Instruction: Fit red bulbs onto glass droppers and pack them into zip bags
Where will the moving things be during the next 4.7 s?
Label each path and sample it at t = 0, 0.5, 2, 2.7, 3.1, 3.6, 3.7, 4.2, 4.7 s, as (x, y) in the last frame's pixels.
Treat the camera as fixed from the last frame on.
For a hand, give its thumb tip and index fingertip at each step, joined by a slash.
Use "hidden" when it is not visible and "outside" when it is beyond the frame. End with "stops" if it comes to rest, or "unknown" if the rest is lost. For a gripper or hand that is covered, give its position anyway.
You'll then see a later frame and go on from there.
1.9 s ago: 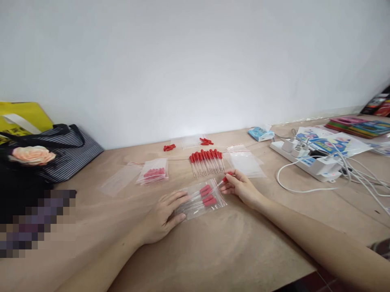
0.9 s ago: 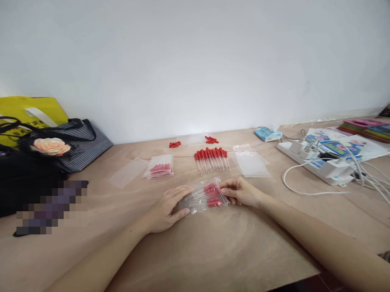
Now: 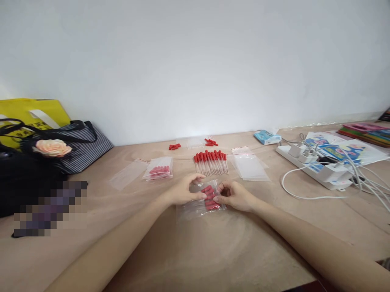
clear zip bag: (201, 200) (193, 200) (176, 166) stops
clear zip bag: (127, 174) (127, 174) (120, 198) (161, 199) (199, 199) stops
glass dropper with red bulb: hidden hidden hidden hidden (225, 163) (232, 168) (232, 173) (224, 180) (211, 197)
left hand: (205, 198)/(206, 179) (206, 196)/(204, 189) (111, 221)/(114, 203) unknown
right hand: (213, 201)/(219, 197) (218, 193)/(220, 186) (221, 191)/(221, 185) (222, 160)/(222, 160) (219, 162)/(218, 158) (230, 169)/(235, 154) (230, 173)/(236, 159) (225, 174)/(228, 174) (218, 198)/(215, 196)

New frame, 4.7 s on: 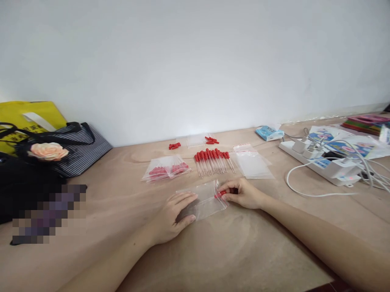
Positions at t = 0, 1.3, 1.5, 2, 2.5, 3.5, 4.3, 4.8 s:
glass dropper with red bulb: (213, 197) (205, 201) stops
glass dropper with red bulb: hidden (231, 161) (231, 159) (233, 175) (214, 191) (204, 196) stops
glass dropper with red bulb: hidden hidden hidden hidden hidden hidden (236, 163) (215, 186)
left hand: (193, 217)/(198, 197) (186, 212)/(193, 207) (187, 214)/(195, 207) (188, 215)/(195, 203) (188, 215)/(194, 196) (188, 214)/(197, 201) (187, 214)/(197, 197) (188, 214)/(194, 191)
right hand: (221, 198)/(218, 196) (228, 160)/(229, 158) (227, 158)/(230, 154) (231, 170)/(236, 165) (217, 191)/(217, 189) (220, 179)/(226, 188) (233, 161)/(236, 150) (223, 178)/(224, 177)

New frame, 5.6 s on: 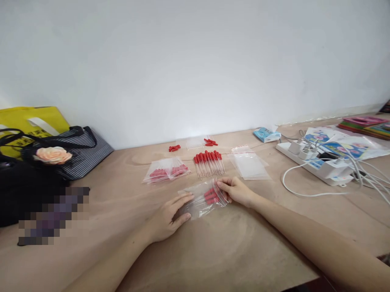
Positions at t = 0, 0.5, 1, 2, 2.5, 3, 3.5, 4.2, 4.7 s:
glass dropper with red bulb: hidden (225, 162) (227, 161) (217, 182) (204, 194) (203, 196) (203, 196) (203, 196) hidden
glass dropper with red bulb: hidden hidden hidden hidden hidden hidden (222, 160) (233, 172) (213, 187)
right hand: (215, 184)/(217, 191) (220, 160)/(222, 158) (220, 163)/(223, 160) (221, 176)/(224, 174) (212, 189)/(215, 190) (226, 161)/(225, 160) (219, 160)/(218, 159) (231, 170)/(239, 162) (217, 184)/(220, 180)

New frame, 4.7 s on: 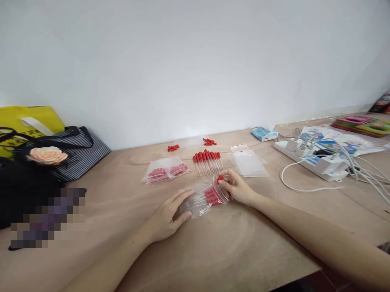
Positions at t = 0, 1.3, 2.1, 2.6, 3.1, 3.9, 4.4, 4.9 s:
clear zip bag: (203, 199) (202, 198) (147, 174) (130, 175) (131, 182) stops
clear zip bag: hidden hidden (249, 164) (247, 161) (246, 161) (204, 202) (200, 205) (203, 204)
glass dropper with red bulb: (213, 185) (201, 192) hidden hidden hidden hidden hidden hidden
left hand: (189, 212)/(193, 192) (193, 201)/(195, 191) (152, 169)/(153, 162) (135, 176)/(130, 177) (104, 192)/(124, 180) (192, 199)/(195, 186) (198, 221)/(205, 201) (192, 214)/(200, 207)
right hand: (217, 182)/(219, 178) (210, 189)/(216, 190) (216, 181)/(219, 184) (238, 167)/(241, 166) (246, 169)/(246, 171) (216, 204)/(223, 204) (225, 161)/(225, 161) (218, 155)/(218, 150)

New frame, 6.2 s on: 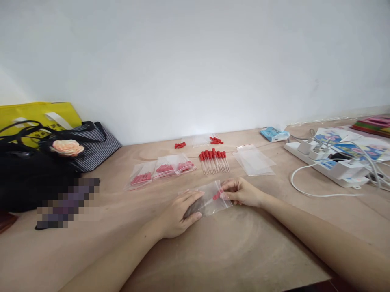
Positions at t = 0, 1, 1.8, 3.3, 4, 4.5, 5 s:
glass dropper with red bulb: hidden (216, 157) (235, 176) (207, 198) stops
glass dropper with red bulb: hidden hidden hidden (226, 160) (230, 155) (236, 176) (220, 184)
left hand: (201, 214)/(206, 194) (195, 217)/(202, 204) (195, 216)/(199, 194) (196, 217)/(203, 200) (196, 217)/(202, 200) (196, 216)/(201, 197) (197, 216)/(200, 192)
right hand: (221, 198)/(219, 198) (212, 154)/(214, 146) (234, 173)/(239, 164) (229, 171)/(230, 172) (226, 152)/(226, 147) (235, 171)/(239, 165) (223, 182)/(228, 179)

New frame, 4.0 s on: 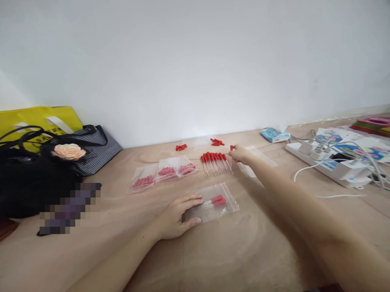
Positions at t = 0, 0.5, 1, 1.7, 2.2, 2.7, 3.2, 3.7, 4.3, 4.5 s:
glass dropper with red bulb: (232, 157) (239, 178) (223, 186) (209, 198) (209, 198) (209, 198) hidden hidden hidden hidden
glass dropper with red bulb: hidden hidden hidden (227, 163) (230, 168) (234, 174) (219, 186) (207, 194) stops
left hand: (200, 221)/(206, 203) (200, 220)/(204, 200) (201, 219)/(203, 195) (200, 219)/(205, 199) (199, 220)/(202, 203) (199, 220)/(198, 205) (200, 220)/(201, 196) (200, 219)/(202, 196) (197, 212)/(202, 196) (197, 214)/(202, 196)
right hand: (227, 154)/(227, 149) (237, 173)/(241, 167) (226, 184)/(231, 181) (232, 163)/(232, 163) unknown

